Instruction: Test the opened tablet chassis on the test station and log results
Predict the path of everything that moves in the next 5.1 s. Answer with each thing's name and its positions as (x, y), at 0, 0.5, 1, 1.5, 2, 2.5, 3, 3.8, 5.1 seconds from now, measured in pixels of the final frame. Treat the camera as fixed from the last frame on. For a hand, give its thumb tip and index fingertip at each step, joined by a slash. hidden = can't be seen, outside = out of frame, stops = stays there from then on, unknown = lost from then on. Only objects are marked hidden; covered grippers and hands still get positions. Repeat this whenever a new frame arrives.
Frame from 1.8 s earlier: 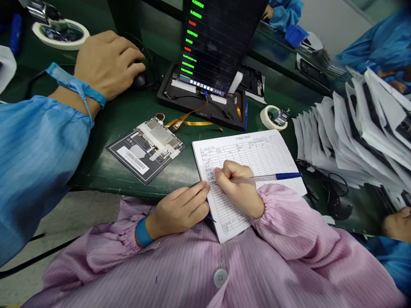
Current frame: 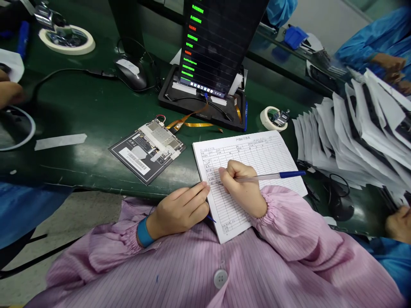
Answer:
clear ballpoint pen with blue end: (263, 177) (260, 179) (262, 178) (277, 164) (304, 240) (233, 234) (231, 233) (242, 227) (278, 212)
blue pen cap: (210, 218) (210, 218) (210, 218) (215, 232) (204, 236) (201, 228) stops
left hand: (205, 204)/(205, 205) (205, 204)/(205, 204) (204, 204)/(204, 205) (212, 217)/(209, 220) (201, 220)/(201, 225) (206, 218)/(200, 218) (208, 220)/(201, 217) stops
right hand: (219, 169)/(234, 184) (218, 171)/(233, 185) (221, 168)/(237, 182) (244, 145)/(245, 163) (288, 211)/(268, 192) (223, 226)/(213, 211) (222, 224)/(214, 210) (234, 218)/(228, 206) (272, 205)/(270, 193)

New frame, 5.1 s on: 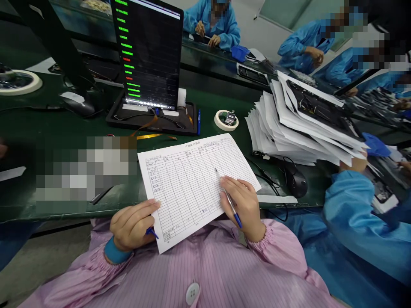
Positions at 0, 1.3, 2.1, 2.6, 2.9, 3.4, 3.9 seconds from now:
clear ballpoint pen with blue end: (229, 198) (238, 190) (246, 160) (245, 156) (257, 156) (250, 267) (236, 282)
blue pen cap: (152, 232) (152, 232) (152, 233) (152, 233) (150, 234) (172, 217) (180, 267)
left hand: (159, 221)/(154, 223) (160, 224)/(154, 223) (156, 223)/(154, 222) (157, 222)/(155, 222) (156, 225)/(153, 226) (162, 219)/(175, 209) (178, 277)/(183, 258)
right hand: (225, 194)/(218, 183) (230, 186)/(224, 178) (217, 151)/(228, 161) (220, 155)/(230, 164) (230, 146)/(238, 160) (234, 239)/(218, 231) (203, 256)/(183, 238)

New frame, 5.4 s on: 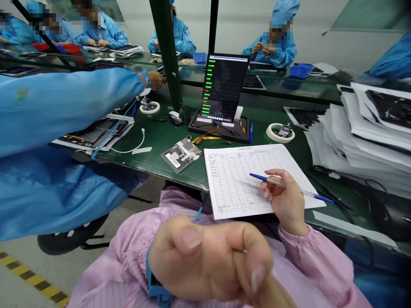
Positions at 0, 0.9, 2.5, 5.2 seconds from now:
clear ballpoint pen with blue end: (292, 188) (294, 191) (277, 148) hidden
blue pen cap: (258, 177) (259, 179) (230, 137) hidden
white paper log form: (257, 180) (268, 178) (267, 156) hidden
opened tablet chassis on white foam sheet: (302, 117) (302, 117) hidden (273, 95)
left hand: (204, 238)/(239, 266) (230, 176)/(230, 168) unknown
right hand: (282, 172)/(267, 174) (284, 173)/(268, 178) (398, 178)/(310, 161) (298, 58)/(298, 63)

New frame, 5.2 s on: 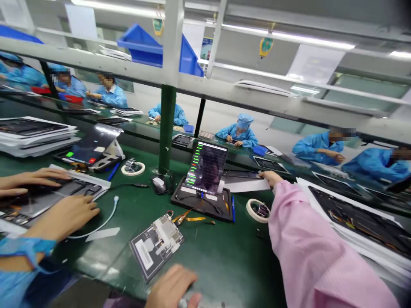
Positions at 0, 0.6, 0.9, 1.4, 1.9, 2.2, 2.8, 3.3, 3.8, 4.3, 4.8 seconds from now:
opened tablet chassis on white foam sheet: (244, 178) (328, 207) (248, 282) (224, 284) stops
orange flex ribbon cable: (196, 219) (199, 220) (208, 200) (206, 235) (206, 249) (205, 253) (206, 259) (207, 256) (204, 249) (196, 243) hidden
left hand: (196, 295)/(200, 283) (196, 224)/(200, 211) (203, 208)/(202, 210) (217, 244)/(215, 244) (204, 246)/(206, 251) (204, 248)/(206, 255) (208, 253)/(208, 259) (208, 254)/(207, 258) (214, 240)/(215, 239) (209, 190)/(207, 175) (240, 239)/(235, 235)
right hand: (256, 157)/(256, 159) (402, 218)/(367, 205) (304, 295)/(301, 278) (243, 254)/(240, 255) (211, 254)/(212, 255) (210, 253)/(213, 255) (227, 223)/(226, 218) (248, 177)/(259, 172) (244, 244)/(240, 237) (237, 246)/(234, 233) (244, 238)/(238, 230)

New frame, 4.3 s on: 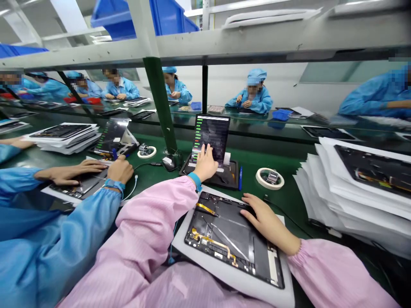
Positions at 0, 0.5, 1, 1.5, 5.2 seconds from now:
black plug cable: hidden hidden (327, 233) (297, 227) (301, 266)
left hand: (214, 163)/(212, 149) (245, 204)/(241, 201) (243, 208)/(236, 204) (245, 208)/(235, 208) (258, 220)/(242, 216)
right hand: (242, 210)/(241, 200) (249, 204)/(244, 197) (267, 195)/(267, 196) (291, 231)/(288, 228) (301, 270)/(294, 258)

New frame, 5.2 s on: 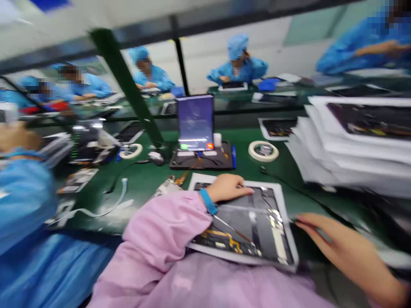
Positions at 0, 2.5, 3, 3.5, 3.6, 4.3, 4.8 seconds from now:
left hand: (256, 192)/(241, 192) (197, 146)/(191, 131) (206, 141)/(199, 126) (233, 158)/(229, 143) (251, 178)/(247, 170) (254, 186)/(250, 190) (253, 186)/(248, 190)

